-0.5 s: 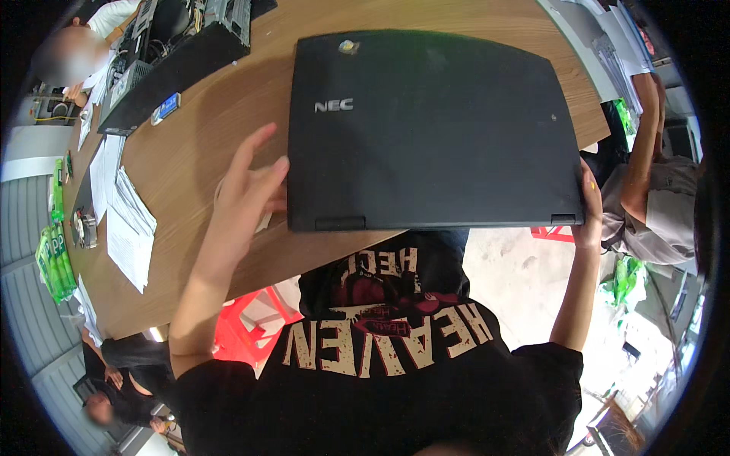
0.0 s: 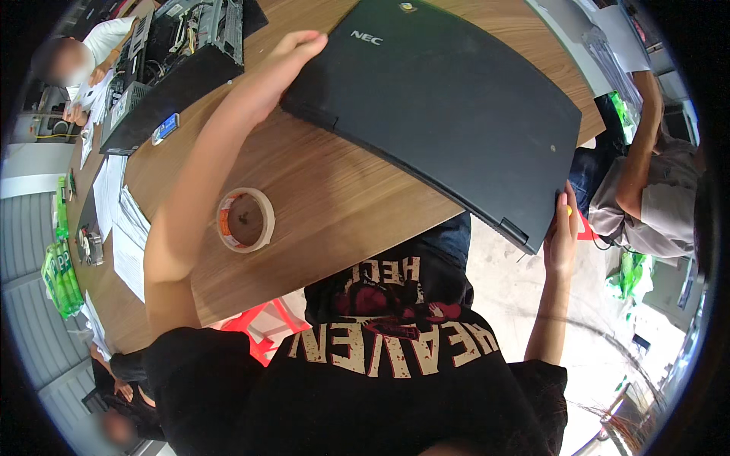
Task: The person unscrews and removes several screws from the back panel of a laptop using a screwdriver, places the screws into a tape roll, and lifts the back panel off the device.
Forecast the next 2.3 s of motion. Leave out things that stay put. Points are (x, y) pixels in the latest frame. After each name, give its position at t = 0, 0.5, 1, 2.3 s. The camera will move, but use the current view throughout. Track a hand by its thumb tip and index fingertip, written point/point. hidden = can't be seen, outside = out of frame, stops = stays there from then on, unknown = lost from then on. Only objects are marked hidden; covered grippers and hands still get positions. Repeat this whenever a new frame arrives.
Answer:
black NEC laptop: (451, 112) (471, 109) (498, 121) (497, 139)
thin screwdriver: (527, 253) (526, 263) (522, 258) (520, 281)
left hand: (322, 41)/(315, 35) (311, 163)/(328, 140) (398, 288)/(417, 274) (472, 194)/(471, 174)
right hand: (568, 193)/(562, 177) (574, 201)/(560, 184) (566, 199)/(549, 200) (572, 204)/(552, 217)

